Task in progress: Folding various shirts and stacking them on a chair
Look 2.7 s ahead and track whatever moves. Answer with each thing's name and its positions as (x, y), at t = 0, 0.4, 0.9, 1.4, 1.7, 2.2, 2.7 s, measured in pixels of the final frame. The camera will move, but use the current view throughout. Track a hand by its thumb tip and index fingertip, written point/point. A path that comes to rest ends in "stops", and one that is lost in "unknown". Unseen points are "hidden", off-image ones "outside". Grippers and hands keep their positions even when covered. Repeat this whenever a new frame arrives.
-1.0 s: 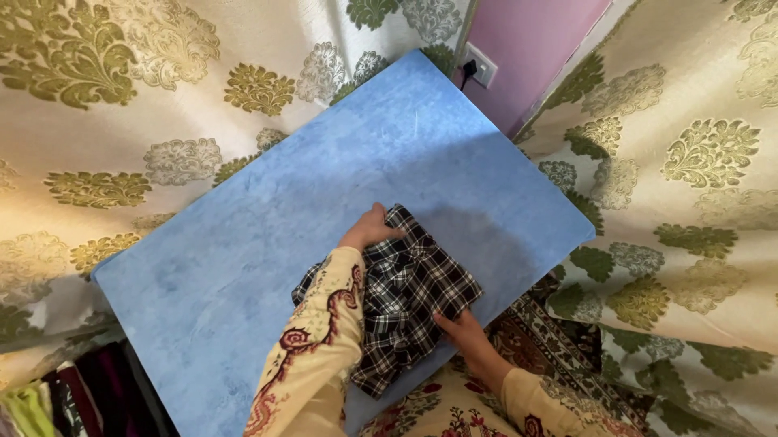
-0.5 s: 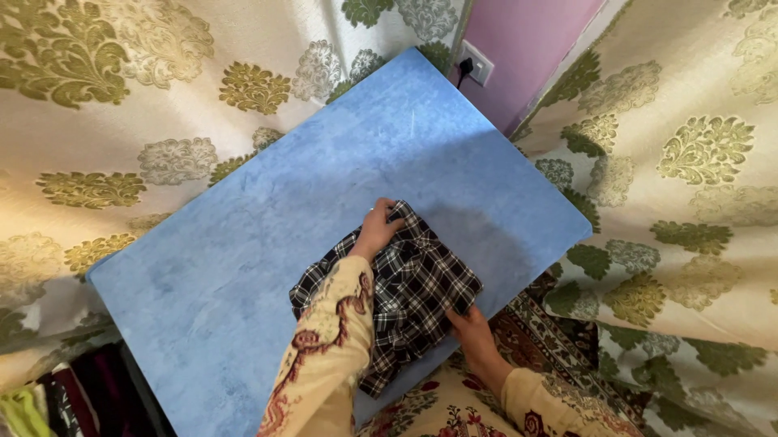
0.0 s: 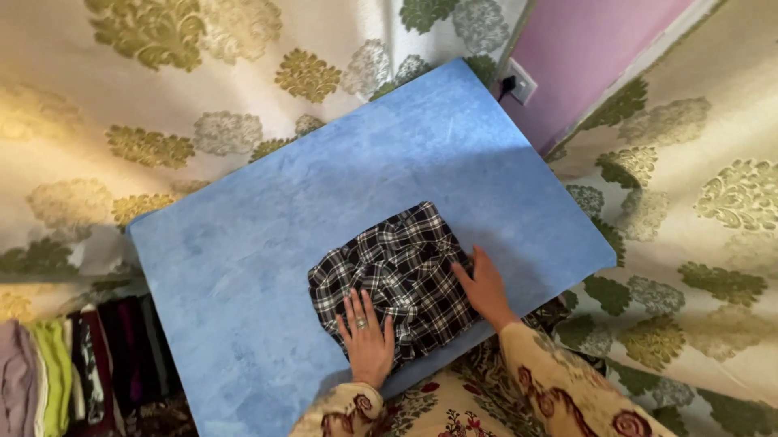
black and white plaid shirt: (395, 279) (373, 303) (341, 331) (321, 304) (351, 346) (356, 346) (366, 354)
left hand: (389, 314)/(363, 288) (352, 343)/(339, 318) (334, 352)/(318, 354) (335, 339)/(326, 305) (371, 410)/(371, 398) (317, 395)/(321, 405) (325, 405)/(303, 404)
right hand: (454, 267)/(476, 245) (406, 283)/(415, 252) (350, 375)/(339, 346) (429, 325)/(425, 302) (427, 313)/(421, 304) (408, 310)/(408, 302) (425, 327)/(427, 309)

